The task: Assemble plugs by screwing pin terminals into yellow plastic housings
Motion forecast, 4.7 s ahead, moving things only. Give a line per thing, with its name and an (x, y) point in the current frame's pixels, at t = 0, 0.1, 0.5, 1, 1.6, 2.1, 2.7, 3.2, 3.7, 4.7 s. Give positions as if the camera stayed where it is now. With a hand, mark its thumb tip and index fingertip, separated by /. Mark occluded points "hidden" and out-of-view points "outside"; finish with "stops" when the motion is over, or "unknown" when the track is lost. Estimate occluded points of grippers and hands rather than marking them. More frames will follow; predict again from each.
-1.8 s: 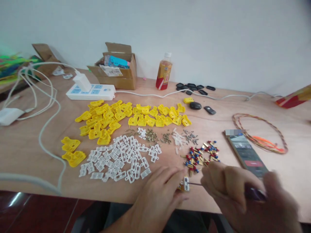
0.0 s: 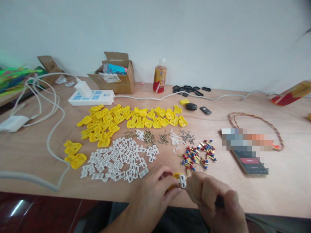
screwdriver with purple-red handle: (214, 199) (215, 201) (215, 203) (212, 203) (212, 197) (213, 186) (205, 190) (202, 187) (201, 195) (236, 207)
left hand: (176, 187)/(180, 187) (176, 187)/(180, 188) (172, 186)/(180, 188) (172, 184)/(177, 190) (174, 182)/(179, 183) (175, 180)/(181, 185) (175, 183)/(178, 186) (173, 185)/(178, 185) stops
right hand: (240, 196)/(213, 223) (248, 206)/(211, 222) (249, 226)/(204, 216) (232, 232)/(207, 213) (207, 203)/(198, 201) (212, 207)/(210, 205) (213, 211)/(210, 210) (215, 198)/(205, 197) (212, 227)/(205, 214) (255, 231)/(253, 227)

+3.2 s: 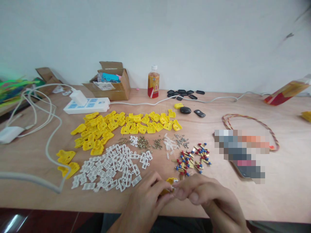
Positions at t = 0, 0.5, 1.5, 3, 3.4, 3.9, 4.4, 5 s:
yellow plastic plug housing half: (170, 183) (170, 183) (171, 183) (169, 187) (173, 187) stops
white plug insert with metal pins: (174, 186) (177, 190) (179, 187) (176, 196) (178, 194) (178, 194) (179, 195) hidden
screwdriver with purple-red handle: (187, 195) (186, 204) (215, 216) (182, 202) (185, 202) (177, 202) (177, 196) (192, 199)
left hand: (167, 193)/(172, 192) (167, 192)/(171, 193) (166, 192)/(173, 195) (166, 190)/(171, 190) (167, 190)/(171, 192) (167, 190)/(170, 191) (166, 190)/(172, 189) (164, 187)/(171, 192)
right hand: (200, 206)/(188, 206) outside/(187, 225) outside (183, 205)/(179, 215) (196, 209)/(185, 221) (192, 210)/(180, 217) (190, 207)/(176, 204) (194, 213)/(183, 219)

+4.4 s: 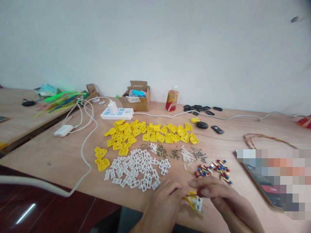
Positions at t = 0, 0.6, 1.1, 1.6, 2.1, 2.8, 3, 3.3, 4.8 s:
yellow plastic plug housing half: (191, 199) (191, 199) (193, 198) (195, 197) (197, 193) (194, 196) (200, 202) (200, 198) (193, 196)
white plug insert with metal pins: (199, 204) hidden hidden (204, 199) (211, 194) (206, 199) (204, 198) (205, 201) (204, 200)
screwdriver with purple-red handle: (202, 193) (216, 197) (230, 196) (245, 194) (233, 190) (228, 195) (230, 202) hidden (250, 170)
left hand: (184, 199)/(190, 198) (183, 195)/(190, 202) (181, 193)/(191, 201) (184, 189)/(190, 200) (194, 177)/(196, 177) (198, 182)/(197, 183) (203, 193)/(203, 193) (200, 189)/(205, 194) (183, 162)/(189, 159)
right hand: (214, 203)/(201, 199) (218, 210)/(209, 210) (217, 217)/(206, 208) (257, 206)/(264, 204) (223, 191)/(213, 180) (202, 187)/(202, 194) (204, 192)/(206, 198) (213, 194)/(205, 199) (210, 158)/(205, 158)

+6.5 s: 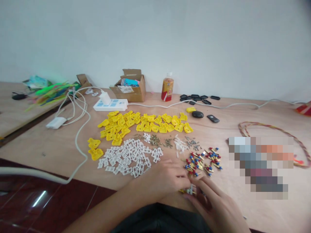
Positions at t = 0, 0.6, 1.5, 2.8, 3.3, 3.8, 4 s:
yellow plastic plug housing half: (183, 190) (174, 187) (171, 188) (170, 187) (172, 159) (184, 124) hidden
white plug insert with metal pins: (191, 190) (183, 190) (176, 186) (177, 187) (194, 189) (187, 186) (184, 184)
screwdriver with purple-red handle: (207, 200) (199, 199) hidden (193, 202) (214, 200) (209, 195) (207, 192)
left hand: (187, 188)/(185, 188) (144, 128)/(146, 130) (179, 197)/(179, 184) (168, 193)/(176, 180) (168, 159)/(176, 154) (189, 127)/(190, 122) (184, 178)/(191, 167)
right hand: (189, 193)/(185, 182) (182, 197)/(180, 185) unknown

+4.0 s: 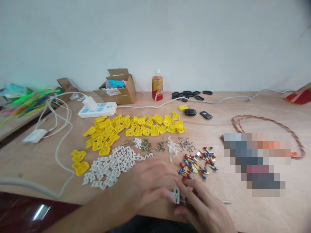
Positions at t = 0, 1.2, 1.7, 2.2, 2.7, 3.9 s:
white plug insert with metal pins: (176, 195) (168, 206) (166, 198) (165, 195) (165, 200) (164, 197)
screwdriver with purple-red handle: (202, 203) (192, 216) (186, 213) (187, 206) (186, 207) (184, 211)
left hand: (175, 191)/(183, 177) (164, 207)/(178, 200) (162, 198)/(175, 198) (159, 188)/(171, 185) (162, 194)/(182, 190) (161, 191)/(174, 191)
right hand: (182, 207)/(176, 185) (177, 208)/(174, 211) (170, 202)/(171, 207) (172, 199)/(163, 188) (172, 198)/(168, 201) (164, 203)/(165, 197)

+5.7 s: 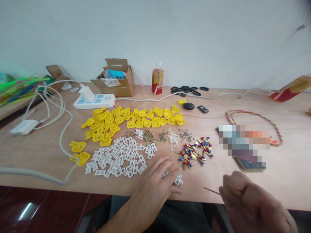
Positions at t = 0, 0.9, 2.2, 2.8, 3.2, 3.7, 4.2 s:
screwdriver with purple-red handle: hidden (199, 171) (192, 163) (191, 174) (191, 174) (190, 168) (192, 173)
left hand: (176, 189)/(182, 173) (180, 191)/(181, 174) (178, 188)/(183, 173) (183, 192)/(184, 176) (182, 190)/(184, 175) (180, 189)/(183, 174) (179, 188)/(183, 173)

